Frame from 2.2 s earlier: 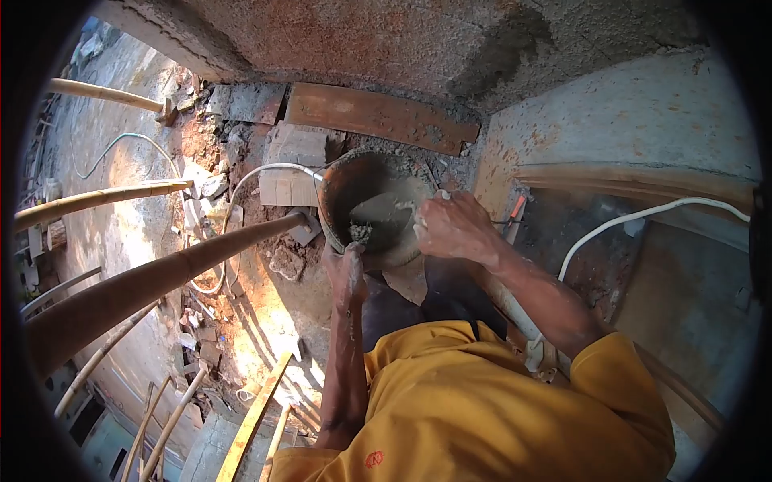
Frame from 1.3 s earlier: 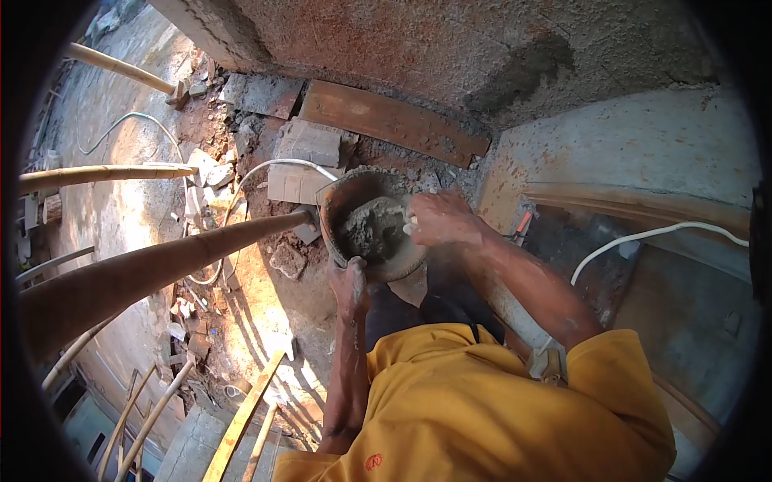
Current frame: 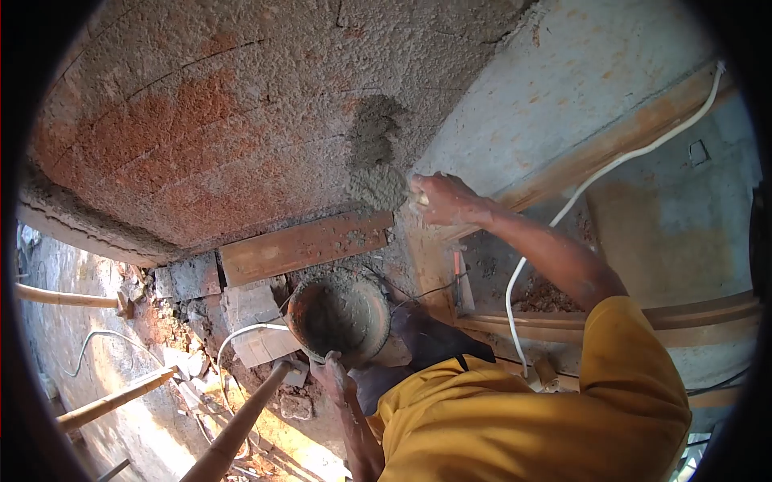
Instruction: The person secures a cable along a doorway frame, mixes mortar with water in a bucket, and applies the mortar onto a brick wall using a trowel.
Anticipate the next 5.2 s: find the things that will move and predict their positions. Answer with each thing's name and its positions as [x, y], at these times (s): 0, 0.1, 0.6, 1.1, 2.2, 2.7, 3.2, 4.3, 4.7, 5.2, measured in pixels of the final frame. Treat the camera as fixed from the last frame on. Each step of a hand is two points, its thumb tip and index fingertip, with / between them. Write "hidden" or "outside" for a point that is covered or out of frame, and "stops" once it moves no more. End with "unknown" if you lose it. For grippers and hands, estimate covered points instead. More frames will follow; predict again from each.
round mortar bucket: [338, 317] [334, 323] [318, 354] [342, 298] [310, 360] [325, 322] [354, 267] [340, 302] [346, 247] [330, 229]
wooden-handled trowel: [396, 187] [388, 177] [396, 160] [363, 263] [360, 231] [368, 192] [371, 267] [358, 271] [367, 240] [346, 222]
left hand: [330, 352]/[330, 347] [333, 362]/[323, 352] [324, 384]/[318, 381] [339, 333]/[330, 323] [317, 388]/[308, 387] [327, 343]/[318, 343] [349, 288]/[342, 283] [336, 321]/[327, 317] [340, 263]/[336, 267] [326, 261]/[318, 258]
right hand: [415, 206]/[421, 196] [412, 190]/[418, 181] [406, 157]/[412, 159] [390, 271]/[391, 264] [374, 233]/[379, 230] [381, 196]/[385, 198] [382, 271]/[385, 271] [380, 279]/[377, 272] [374, 258]/[373, 253] [368, 230]/[374, 228]

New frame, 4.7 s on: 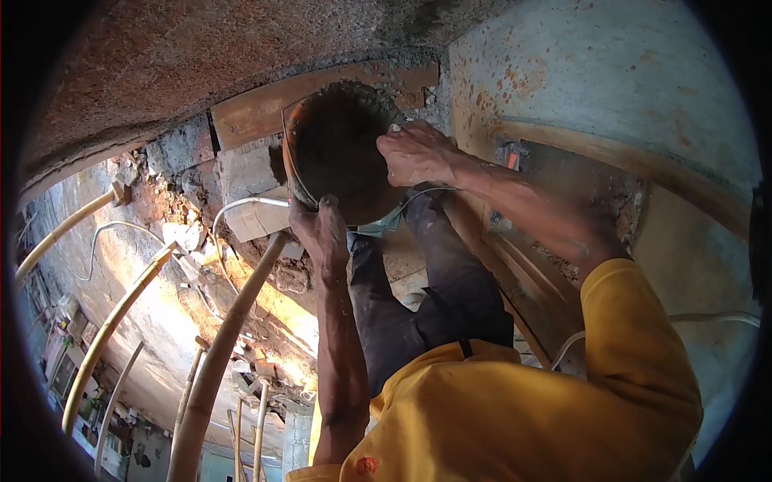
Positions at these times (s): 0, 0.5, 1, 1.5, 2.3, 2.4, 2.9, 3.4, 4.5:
round mortar bucket: [345, 153] [309, 128] [253, 246] [231, 302] [264, 257] [280, 239] [272, 205] [213, 301] [291, 211]
wooden-handled trowel: [388, 133] [340, 119] [279, 159] [526, 68] [291, 199] [331, 219] [325, 218] [659, 50] [305, 275]
left hand: [327, 188]/[325, 183] [297, 195]/[283, 186] [276, 306]/[248, 301] [246, 346]/[229, 342] [255, 305]/[242, 286] [258, 291]/[248, 271] [258, 273]/[237, 241] [229, 353]/[209, 337] [249, 275]/[237, 248]
right hand: [394, 166]/[395, 155] [385, 142]/[398, 135] [276, 215]/[283, 226] [498, 74]/[472, 62] [329, 266]/[326, 245] [354, 274]/[357, 265] [348, 273]/[316, 262] unknown

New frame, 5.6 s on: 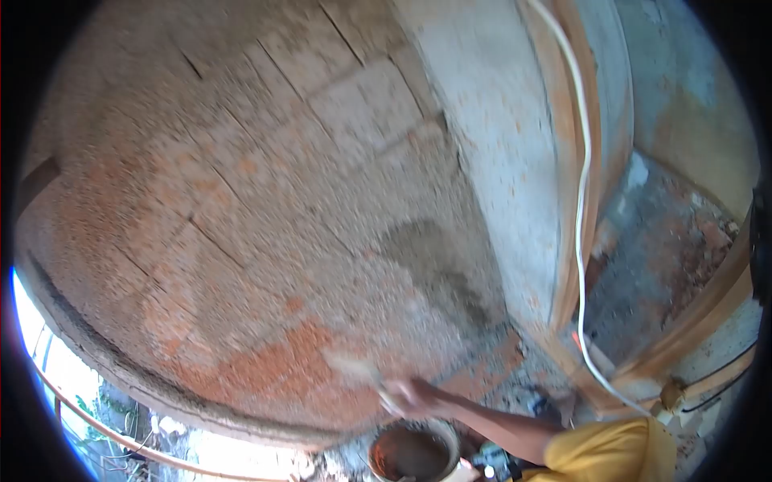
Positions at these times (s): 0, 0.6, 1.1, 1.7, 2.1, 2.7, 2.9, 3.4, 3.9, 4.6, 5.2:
round mortar bucket: [414, 451] [444, 418] [416, 429] [394, 479] [411, 449] [436, 417] [435, 419] [414, 439] [409, 474] [425, 441] [458, 413]
wooden-handled trowel: [367, 375] [475, 423] [412, 393] [394, 246] [422, 423] [448, 396] [468, 427] [415, 440] [461, 267] [446, 428] [475, 429]
left hand: [422, 453]/[411, 445] [430, 442]/[424, 431] [423, 462]/[413, 455] outside [408, 476]/[390, 467] [427, 440]/[408, 432] [425, 446]/[405, 439] [415, 469]/[413, 466] outside [417, 468]/[412, 459] [434, 429]/[427, 421]
right hand: [382, 400]/[384, 400] [463, 432]/[474, 434] [429, 410]/[413, 411] [358, 275]/[360, 272] [438, 435]/[437, 428] [457, 417]/[462, 415] [464, 431]/[472, 433] [434, 440]/[422, 451] [409, 294]/[433, 272] [467, 445]/[462, 440] [469, 432]/[475, 438]

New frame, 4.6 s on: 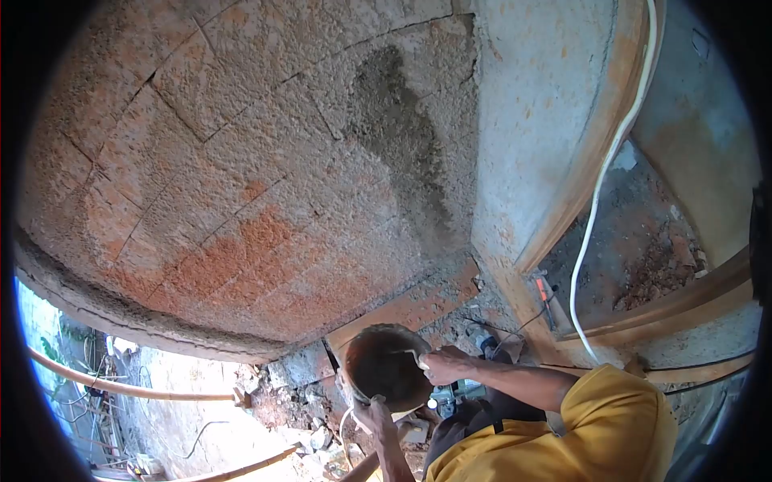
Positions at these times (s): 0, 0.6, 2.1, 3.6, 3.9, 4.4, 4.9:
round mortar bucket: [388, 368] [430, 339] [431, 322] [378, 360] [398, 339] [439, 327] [426, 316]
wooden-handled trowel: [410, 354] [445, 360] [438, 322] outside [425, 320] [449, 317] [440, 323]
left hand: [379, 398]/[373, 387] [404, 356]/[394, 344] [417, 347]/[408, 330] [368, 388]/[360, 377] [387, 368]/[380, 355] [415, 348]/[409, 331] [401, 350]/[381, 324]
right hand: [431, 376]/[425, 370] [439, 363]/[444, 371] [455, 343]/[451, 334] [396, 59]/[406, 32] [445, 341]/[438, 330] [462, 338]/[459, 326] [461, 346]/[468, 340]

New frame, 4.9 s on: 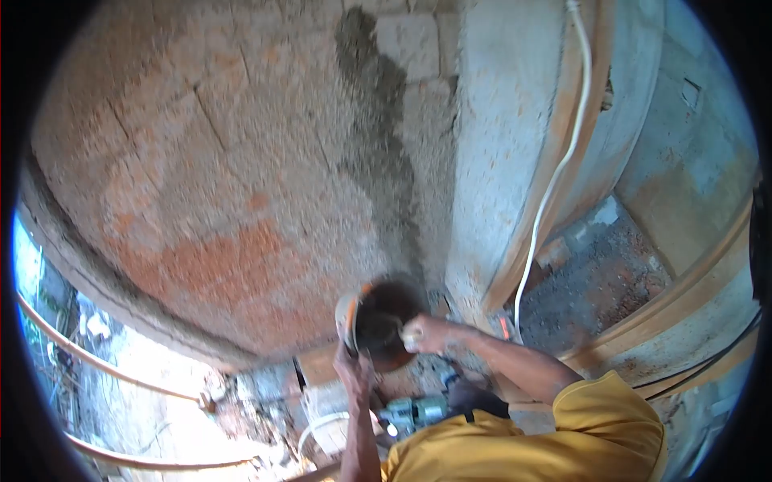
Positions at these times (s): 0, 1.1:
round mortar bucket: [384, 322] [367, 318]
wooden-handled trowel: [394, 329] [373, 317]
left hand: [359, 347]/[345, 323] [355, 349]/[347, 340]
right hand: [411, 350]/[418, 347] [390, 325]/[373, 331]

